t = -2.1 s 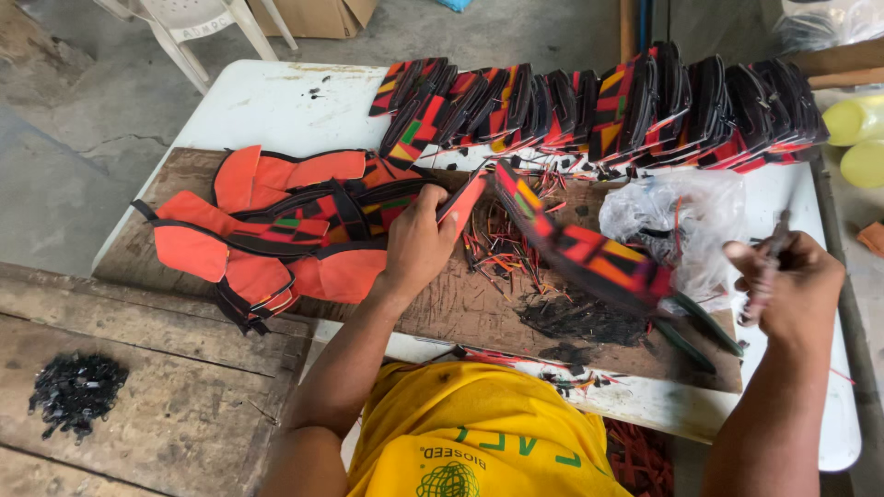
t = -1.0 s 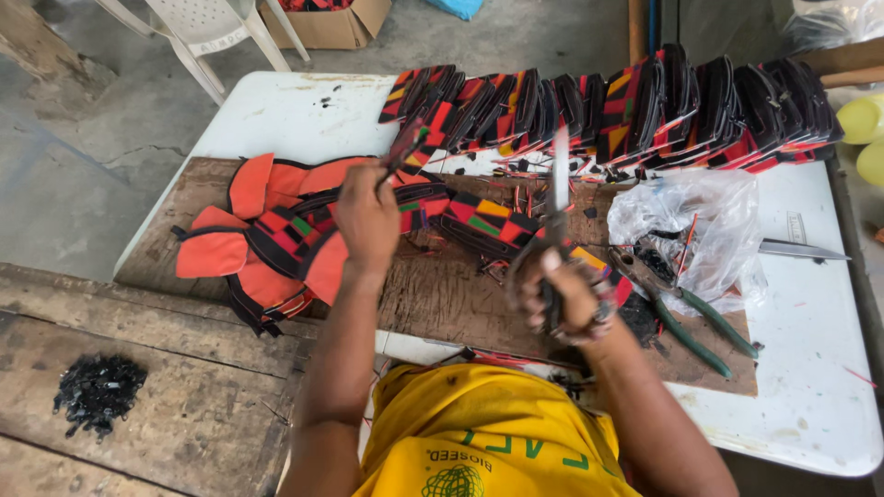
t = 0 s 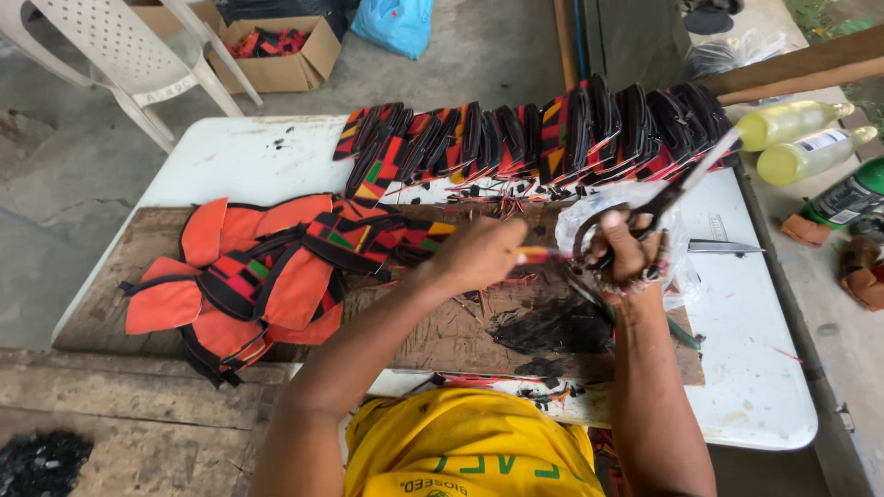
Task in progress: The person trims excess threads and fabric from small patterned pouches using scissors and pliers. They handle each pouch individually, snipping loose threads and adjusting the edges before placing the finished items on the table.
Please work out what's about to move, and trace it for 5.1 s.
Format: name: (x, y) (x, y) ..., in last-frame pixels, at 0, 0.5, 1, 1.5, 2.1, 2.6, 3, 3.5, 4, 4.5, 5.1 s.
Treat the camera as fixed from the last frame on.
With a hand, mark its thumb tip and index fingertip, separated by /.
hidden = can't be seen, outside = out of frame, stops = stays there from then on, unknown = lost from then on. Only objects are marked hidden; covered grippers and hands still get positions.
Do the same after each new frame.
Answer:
large metal scissors with wrapped handles: (660, 204) (568, 222) (602, 258) (599, 257) (672, 234) (623, 261) (620, 261) (636, 251) (541, 215) (610, 198) (645, 211)
patterned zipper pouch with orange lining: (504, 253) (493, 301) (448, 292) (442, 302) (439, 309) (466, 262) (465, 259) (476, 264) (498, 262) (425, 257) (514, 268)
left hand: (519, 254)/(510, 242) (509, 283)/(519, 259) (459, 269)/(477, 248) (458, 276)/(483, 256) (458, 269)/(467, 240) (466, 280)/(463, 258) (470, 276)/(462, 279) (473, 284)/(471, 274) (495, 253)/(483, 242) (359, 232)/(331, 221) (520, 250)/(522, 223)
right hand: (611, 214)/(615, 223) (519, 273)/(543, 262) (604, 284)/(628, 255) (626, 278)/(633, 241) (656, 252)/(687, 224) (656, 278)/(665, 247) (652, 275)/(660, 246) (644, 271)/(652, 249) (529, 254)/(516, 246) (545, 235)/(574, 222) (577, 224)/(616, 210)

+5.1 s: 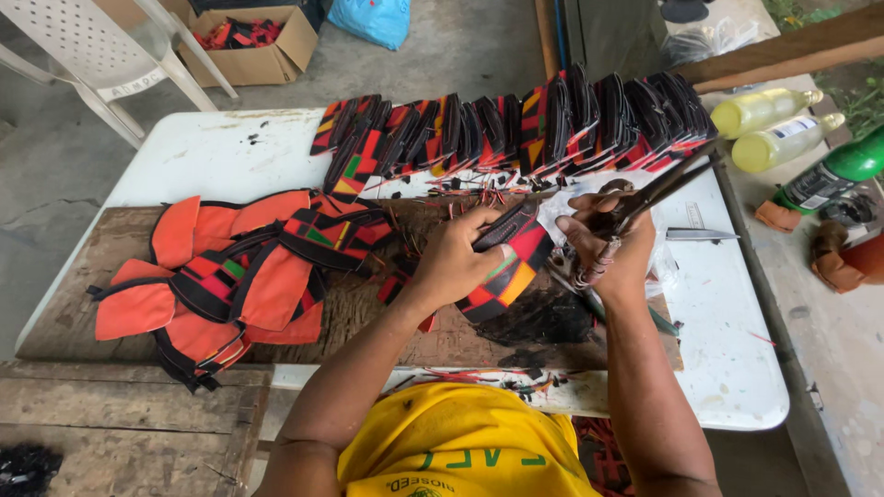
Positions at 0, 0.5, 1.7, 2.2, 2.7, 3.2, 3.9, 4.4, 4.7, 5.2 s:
large metal scissors with wrapped handles: (630, 207) (564, 193) (579, 230) (646, 199) (583, 235) (590, 231) (609, 260) (593, 267) (607, 232) (554, 216)
patterned zipper pouch with orange lining: (504, 265) (497, 252) (503, 272) (499, 265) (493, 263) (495, 263) (490, 251) (494, 254) (522, 236) (507, 244)
left hand: (507, 247)/(509, 221) (501, 232)/(499, 206) (499, 254)/(502, 221) (495, 247)/(492, 212) (490, 247)/(488, 212) (491, 245)/(487, 212) (481, 274)/(484, 266) (480, 274)/(487, 269) (509, 250)/(512, 239) (514, 291)/(504, 275)
right hand: (563, 220)/(602, 206) (538, 204)/(562, 203) (602, 256)/(618, 229) (607, 217)/(628, 215) (566, 248)/(601, 227) (582, 242)/(613, 244) (636, 267)/(640, 244) (631, 263)/(635, 252) (627, 266)/(571, 254) (519, 269)/(506, 256)

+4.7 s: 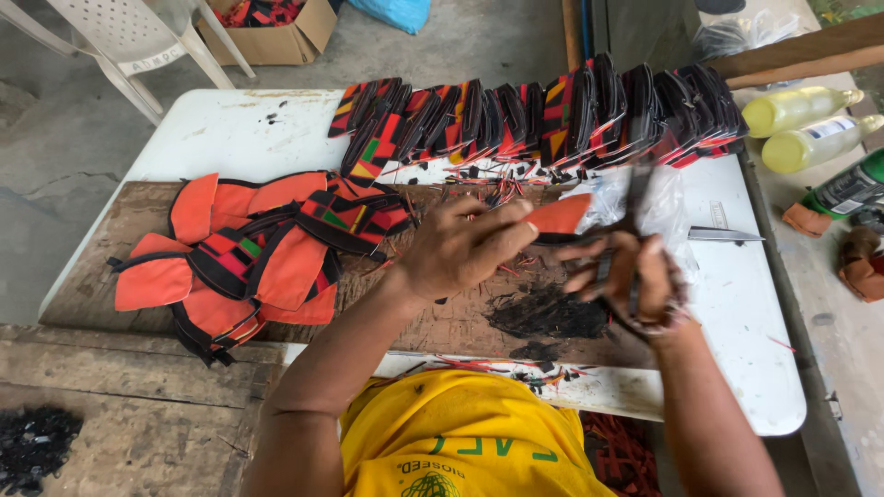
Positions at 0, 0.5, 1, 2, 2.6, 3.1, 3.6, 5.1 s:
large metal scissors with wrapped handles: (631, 221) (578, 202) (577, 180) (568, 194) (560, 199) (563, 200) (569, 208) (556, 208)
patterned zipper pouch with orange lining: (546, 221) (527, 229) (514, 183) (514, 187) (517, 192) (518, 196) (528, 203) (514, 210)
left hand: (531, 235)/(535, 223) (534, 277)/(524, 260) (495, 216)/(501, 193) (491, 220)/(491, 202) (492, 227)/(494, 208) (495, 231)/(498, 211) (497, 181)/(493, 179) (491, 180)/(500, 177)
right hand: (651, 256)/(591, 242) (537, 255)/(524, 242) (568, 204)/(544, 207) (526, 224)/(541, 211) (515, 233)/(529, 215) (516, 239)/(527, 214) (515, 246)/(531, 208) (508, 254)/(520, 221)

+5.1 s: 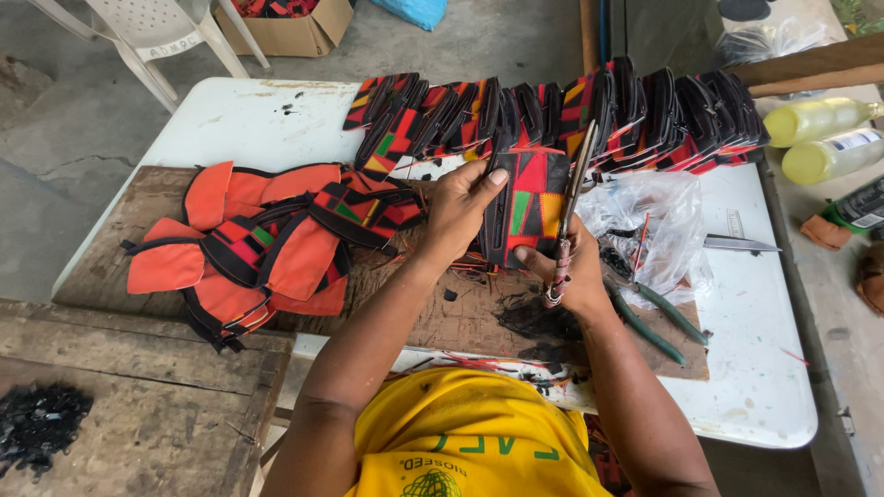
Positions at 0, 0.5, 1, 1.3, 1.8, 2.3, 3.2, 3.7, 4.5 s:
large metal scissors with wrapped handles: (569, 207) (554, 237) (562, 243) (568, 247) (703, 207) (679, 220) stops
patterned zipper pouch with orange lining: (526, 207) (469, 239) (477, 254) (475, 256) (458, 293) (466, 297) (500, 323) (498, 327) (501, 304)
left hand: (504, 176)/(513, 173) (492, 205)/(511, 172) (512, 229)/(542, 194) (514, 231)/(543, 195) (480, 264)/(485, 237) (502, 262)/(502, 253) (533, 282)/(532, 274) (534, 289)/(528, 281) (515, 251)/(519, 248)
right hand: (518, 251)/(532, 219) (538, 268)/(543, 251) (549, 281)/(567, 277) (552, 277)/(556, 289) (696, 248)/(711, 233) (624, 280)/(641, 265) (623, 258)/(626, 247) (627, 253)/(628, 247) (551, 239)/(556, 221)

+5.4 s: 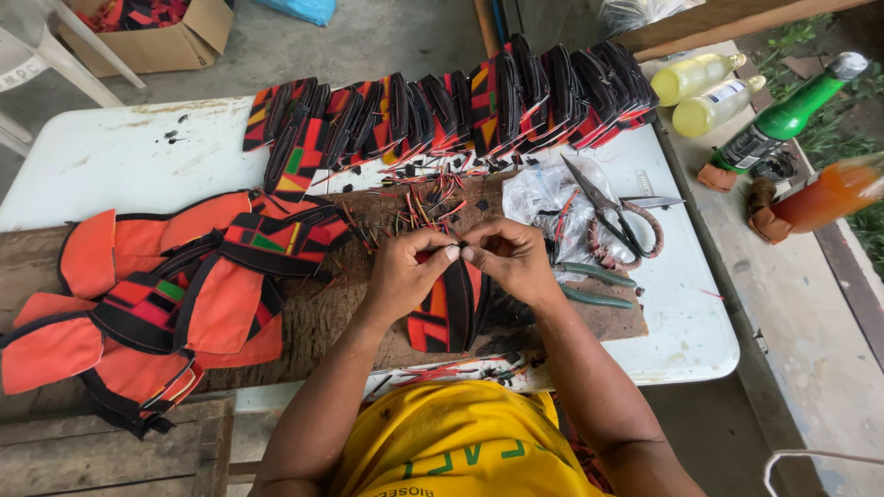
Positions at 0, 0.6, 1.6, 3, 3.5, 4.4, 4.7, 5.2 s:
patterned zipper pouch with orange lining: (446, 304) (440, 306) (353, 255) (448, 337) (446, 330) (457, 338) stops
small black zipper slider: (461, 246) (457, 256) hidden (451, 284) (455, 274) (457, 281) stops
left hand: (456, 251)/(456, 247) (451, 258)/(451, 254) (236, 206)/(227, 193) (441, 288)/(444, 286) (442, 279)/(448, 277) (443, 290)/(449, 282) stops
right hand: (465, 254)/(466, 244) (465, 260)/(458, 252) (471, 249)/(462, 246) (459, 299)/(446, 255) (463, 285)/(458, 270) (467, 290)/(460, 266) (469, 291)/(463, 265) (472, 289)/(469, 265)

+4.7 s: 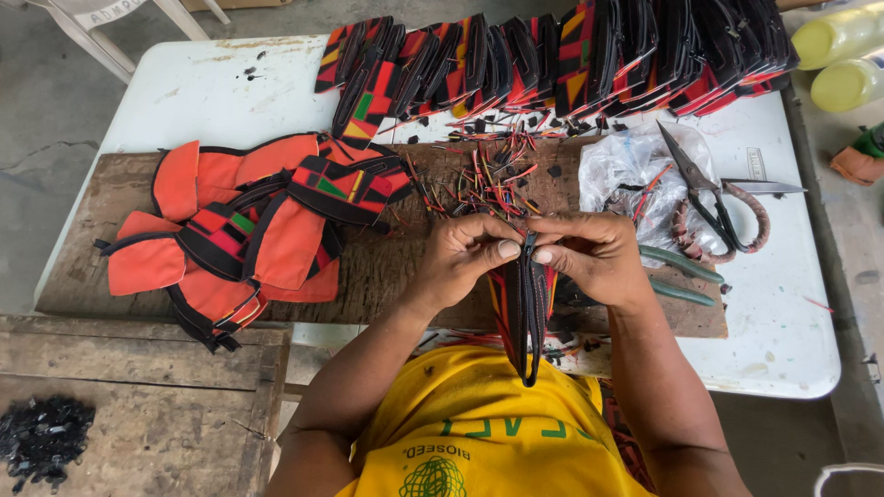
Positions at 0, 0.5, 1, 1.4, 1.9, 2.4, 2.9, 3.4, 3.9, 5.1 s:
patterned zipper pouch with orange lining: (522, 304) (523, 306) (521, 314) (520, 316) (538, 287) (535, 237) (490, 149) (487, 147) (528, 254) (549, 231)
small black zipper slider: (530, 240) (534, 241) (534, 241) (542, 245) (542, 239) (528, 181) (495, 228) (495, 227) (529, 269) hidden
left hand: (514, 250)/(519, 244) (516, 249)/(519, 246) (518, 245)/(523, 240) (527, 242)/(532, 238) (524, 232)/(528, 228) (510, 175)/(513, 173) (488, 77)/(495, 71) (488, 74)/(495, 71) (547, 191)/(550, 185) (530, 220)/(524, 203)
right hand: (539, 256)/(536, 227) (543, 254)/(543, 228) (542, 254)/(538, 230) (550, 250)/(546, 232) (554, 244)/(562, 244) (543, 198)/(560, 184) (519, 227)/(530, 209) (516, 228)/(532, 211) (545, 225)/(550, 213) (539, 197)/(546, 190)

